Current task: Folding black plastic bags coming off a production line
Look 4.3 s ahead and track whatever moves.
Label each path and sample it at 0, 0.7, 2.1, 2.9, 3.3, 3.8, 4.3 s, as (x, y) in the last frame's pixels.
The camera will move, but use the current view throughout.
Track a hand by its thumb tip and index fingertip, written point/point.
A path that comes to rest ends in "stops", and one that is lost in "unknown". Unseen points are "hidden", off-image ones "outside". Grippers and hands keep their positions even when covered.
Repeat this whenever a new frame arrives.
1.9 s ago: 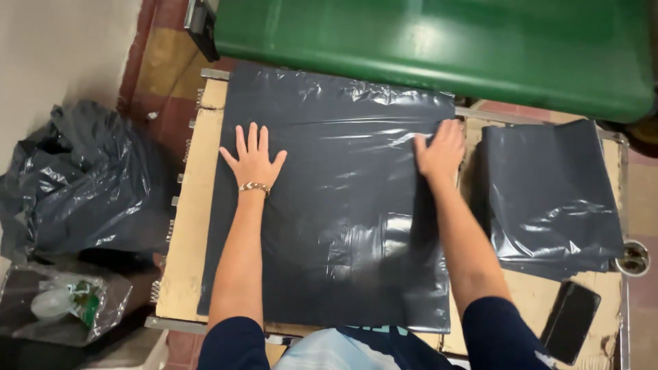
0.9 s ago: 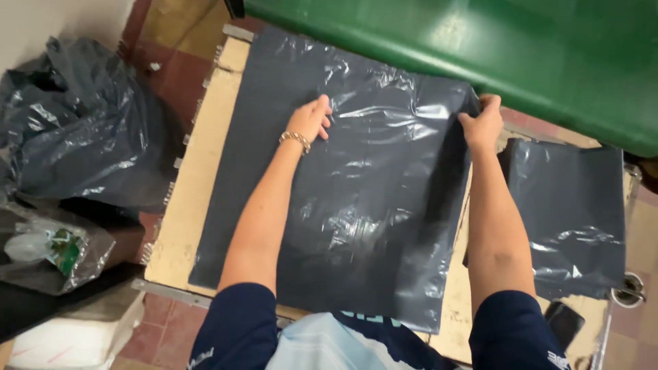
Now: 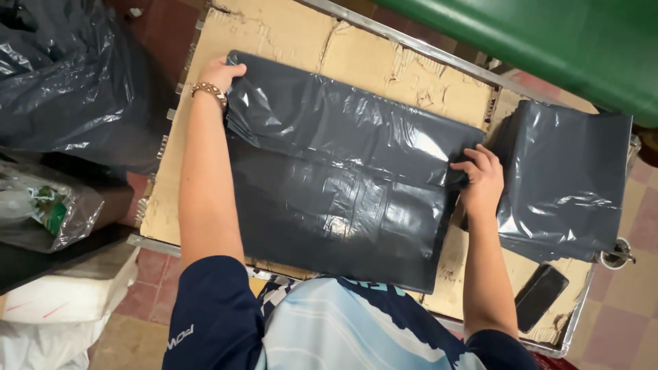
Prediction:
black plastic bag: (344, 173) (345, 170) (366, 205) (380, 197) (368, 202) (394, 226) (401, 221)
left hand: (246, 66)/(242, 72) (292, 92)/(285, 56) (332, 213)/(334, 184) (286, 153)/(274, 113) (270, 216)/(264, 211) (320, 159)/(320, 186) (324, 187)/(319, 185)
right hand: (467, 175)/(454, 165) (408, 144)/(423, 110) (353, 225)/(358, 194) (406, 177)/(441, 155) (301, 239)/(312, 205) (373, 251)/(368, 241) (380, 245)/(384, 240)

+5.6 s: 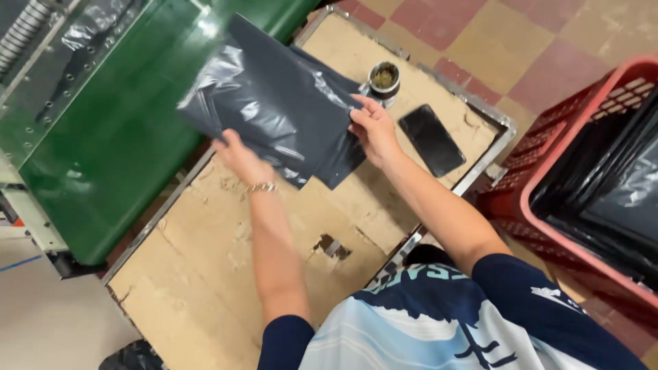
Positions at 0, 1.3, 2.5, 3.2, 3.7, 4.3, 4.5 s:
black plastic bag: (272, 101) (306, 99) (296, 99) stops
metal mate cup with straw: (382, 82) (405, 84) (396, 94) stops
left hand: (229, 131)/(221, 137) (285, 124)/(257, 116) (228, 309)/(225, 308) (227, 314)/(226, 313) stops
right hand: (350, 116)/(350, 101) (402, 102)/(415, 49) (285, 233)/(277, 215) stops

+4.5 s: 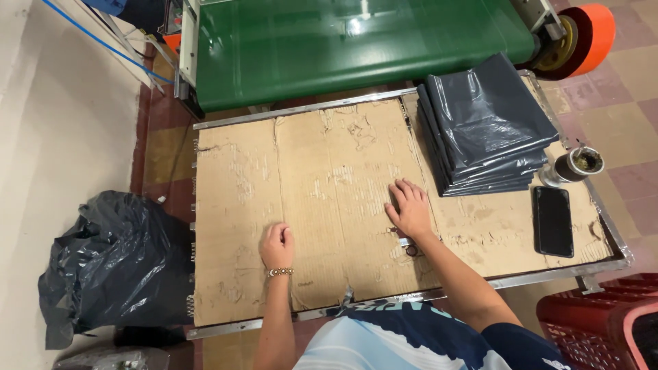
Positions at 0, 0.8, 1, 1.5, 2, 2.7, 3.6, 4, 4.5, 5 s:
black plastic bag: hidden hidden hidden outside (325, 41) (279, 220) (312, 168) (311, 169) (310, 177) (315, 179)
left hand: (287, 228)/(287, 227) (308, 175)/(309, 177) (315, 142)/(317, 148) (310, 104)/(319, 112) (288, 100)/(294, 109) (169, 248)/(165, 248) (234, 262)/(225, 268) (227, 287)/(220, 289) (318, 221)/(300, 199) (339, 201)/(330, 177)
right hand: (384, 204)/(389, 185) (386, 206)/(390, 189) (392, 204)/(393, 200) (400, 197)/(402, 202) (412, 188)/(411, 186) (404, 214)/(406, 209) (423, 205)/(426, 207) (431, 239)/(439, 240) (356, 249)/(357, 218) (368, 119)/(384, 99)

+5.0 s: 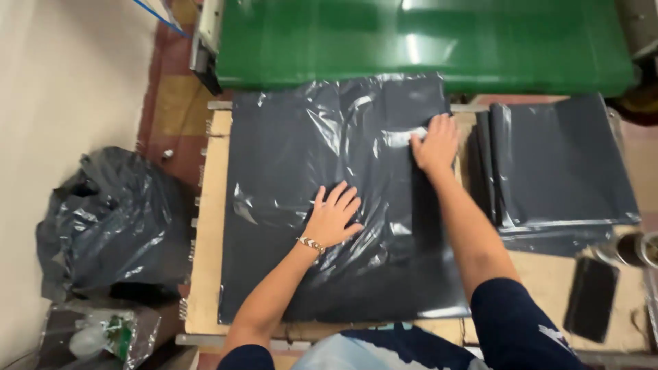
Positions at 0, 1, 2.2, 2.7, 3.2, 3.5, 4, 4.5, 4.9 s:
black plastic bag: (339, 200) (340, 226) (340, 216) (344, 244) (348, 240) (349, 244) (355, 240) (374, 273) (394, 244)
left hand: (362, 230)/(357, 202) (223, 147)/(235, 144) (226, 160)/(236, 159) (259, 283)/(255, 283) (295, 259)/(274, 234) (361, 238)/(353, 207) (293, 286)/(288, 265) (324, 255)/(332, 264) (324, 237)/(325, 235)
right hand: (411, 137)/(436, 118) (449, 180)/(440, 179) (447, 152)/(449, 151) (435, 274)/(440, 269) (388, 264)/(400, 229) (346, 232)/(356, 199) (351, 271)/(354, 235) (356, 318)/(346, 311) (383, 293)/(383, 284)

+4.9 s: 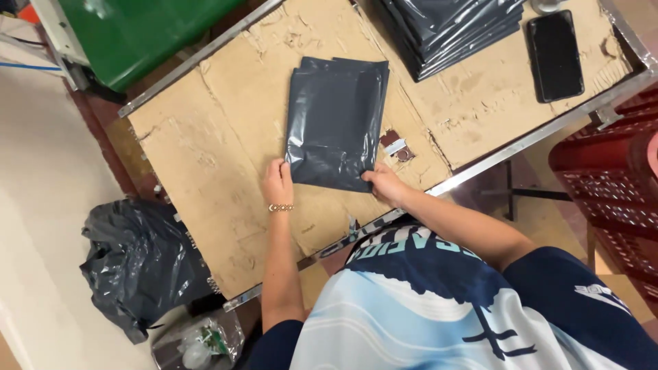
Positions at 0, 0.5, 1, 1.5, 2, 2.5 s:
black plastic bag: (336, 125) (333, 129) (360, 80) outside outside outside
left hand: (283, 160)/(285, 159) (300, 122)/(284, 116) (309, 97)/(289, 85) outside (317, 75)/(340, 62) (233, 279)/(245, 204)
right hand: (360, 176)/(356, 170) (371, 178)/(373, 169) (380, 159)/(381, 143) (467, 26)/(463, 17) (423, 117)/(404, 120) (422, 145)/(364, 121)

